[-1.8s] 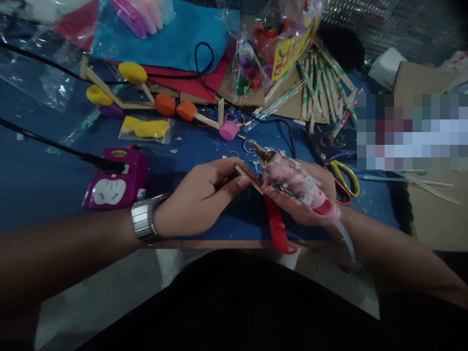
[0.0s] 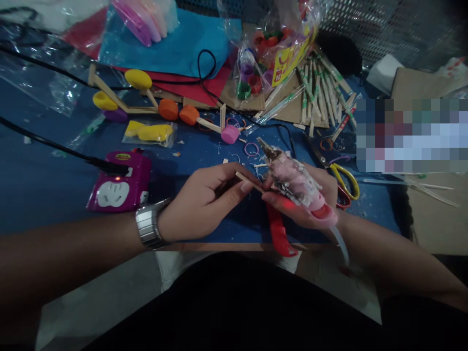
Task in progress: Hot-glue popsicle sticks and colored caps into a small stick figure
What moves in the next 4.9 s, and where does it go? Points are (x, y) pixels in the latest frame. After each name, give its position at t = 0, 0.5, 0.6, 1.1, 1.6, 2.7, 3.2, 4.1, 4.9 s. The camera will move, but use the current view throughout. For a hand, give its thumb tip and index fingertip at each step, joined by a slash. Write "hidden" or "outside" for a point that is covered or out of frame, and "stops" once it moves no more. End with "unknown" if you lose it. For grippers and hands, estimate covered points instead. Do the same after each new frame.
pink hot glue gun: (298, 185) (302, 178) (298, 180) (293, 185) (289, 192) (289, 191) (280, 194) (284, 193) (295, 187)
left hand: (255, 180)/(255, 188) (254, 181)/(259, 187) (254, 180)/(260, 189) (251, 180)/(257, 187) (257, 181)/(249, 195) (257, 179)/(250, 191) (259, 191)/(254, 193) (260, 191)/(255, 196) (260, 187)/(258, 192)
right hand: (257, 202)/(268, 189) (263, 192)/(275, 192) (264, 193)/(272, 191) (265, 197)/(272, 190) (263, 199)/(268, 192) (263, 199)/(273, 193) (260, 202)/(272, 195) (264, 201)/(271, 195) (267, 196)/(270, 186)

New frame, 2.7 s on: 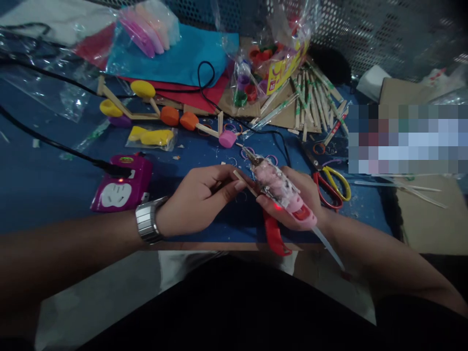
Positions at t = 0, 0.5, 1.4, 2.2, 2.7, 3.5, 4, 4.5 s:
wooden popsicle stick: (245, 183) (244, 185) (245, 187) (244, 181) (243, 186) (244, 189) (247, 193) (244, 184)
left hand: (251, 181)/(246, 192) (253, 192)/(250, 194) (254, 193)/(250, 197) (254, 188)/(253, 193) (252, 194)/(253, 197) (256, 197)/(257, 200) (255, 200)/(256, 203) (256, 191)/(254, 194)

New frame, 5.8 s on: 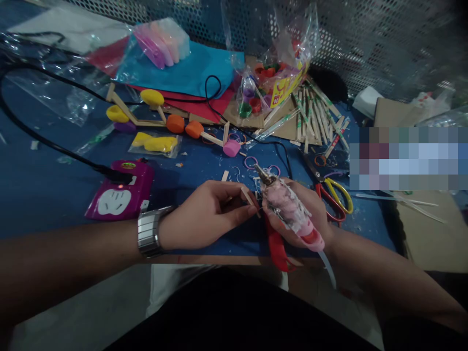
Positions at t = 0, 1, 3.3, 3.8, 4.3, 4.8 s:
pink hot glue gun: (292, 212) (294, 209) (302, 200) (306, 196) (308, 194) (312, 191)
right hand: (265, 216)/(269, 211) (266, 209)/(270, 210) (267, 206)/(277, 202) (275, 199)/(278, 196) (274, 198)/(282, 198) (274, 198)/(284, 194)

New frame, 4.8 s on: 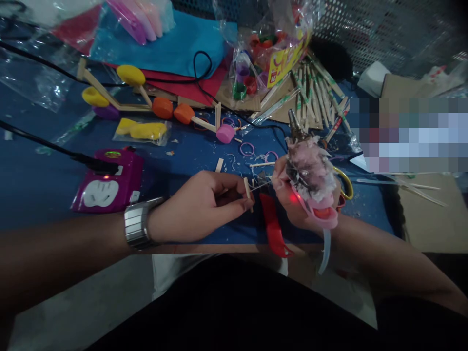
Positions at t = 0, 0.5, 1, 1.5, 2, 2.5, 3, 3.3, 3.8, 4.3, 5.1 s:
pink hot glue gun: (312, 175) (318, 175) (307, 173) (290, 194) (287, 194) (290, 193) (292, 191) (293, 191) (293, 190) (296, 187) (297, 185)
wooden popsicle stick: (248, 192) (249, 192) (248, 194) (248, 194) (249, 200) stops
left hand: (251, 202)/(247, 211) (250, 203)/(247, 213) (252, 204)/(248, 210) (255, 204)/(241, 215) (255, 202)/(243, 215) (254, 204)/(237, 219) stops
right hand: (271, 184)/(282, 180) (274, 180)/(285, 177) (270, 182)/(278, 179) (259, 200)/(260, 190) (259, 201)/(260, 194) (261, 197)/(261, 193) (262, 196)/(263, 191) (263, 194)/(265, 190) (263, 194)/(265, 191) (261, 193)/(266, 188) (264, 196)/(270, 187)

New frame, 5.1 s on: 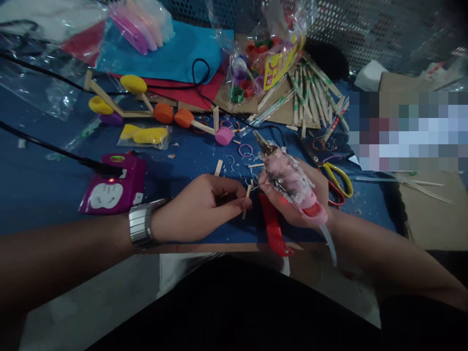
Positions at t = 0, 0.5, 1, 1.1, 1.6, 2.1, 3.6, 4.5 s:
pink hot glue gun: (292, 183) (293, 181) (295, 180) (295, 180) (296, 177) (297, 175) (301, 167) (293, 174)
wooden popsicle stick: (246, 200) (246, 200) (247, 199) (247, 199) (247, 199) (247, 200) (245, 198) (242, 184)
left hand: (251, 201)/(236, 215) (251, 201)/(239, 214) (252, 201)/(241, 216) (253, 201)/(242, 216) (251, 201)/(240, 216) (251, 200)/(239, 215) (249, 197)/(242, 210) (246, 183)/(240, 196)
right hand: (261, 195)/(266, 186) (263, 189)/(266, 185) (265, 187)/(268, 182) (264, 187)/(269, 182) (266, 184)/(269, 182) (266, 182)/(268, 183) (267, 173)/(275, 176) (261, 187)/(265, 178)

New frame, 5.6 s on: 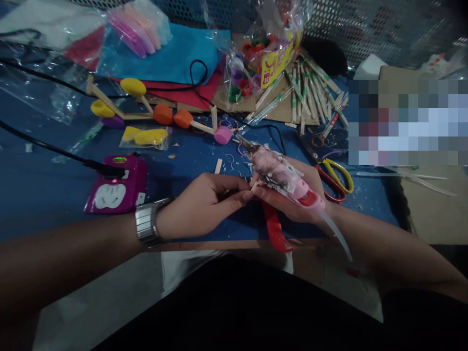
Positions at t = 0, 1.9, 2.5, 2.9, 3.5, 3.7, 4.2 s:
pink hot glue gun: (284, 176) (300, 160) (306, 159) (300, 162) (298, 156) (300, 154) (295, 157)
wooden popsicle stick: (253, 188) (262, 184) (263, 187) (261, 192) (260, 189) (259, 190) (257, 194)
short wooden stick piece: hidden (245, 180) (248, 183) (249, 186) (241, 188) (238, 189) (241, 175)
left hand: (253, 193)/(249, 205) (253, 186)/(259, 186) (255, 193)/(257, 192) (258, 195)/(253, 200) (254, 191)/(254, 189) (260, 214)/(256, 181) (262, 219)/(266, 169)
right hand: (252, 197)/(256, 187) (262, 176)/(263, 175) (266, 180)/(267, 182) (261, 188)/(266, 184) (261, 181)/(263, 182) (263, 180)/(267, 178) (258, 183)/(261, 182)

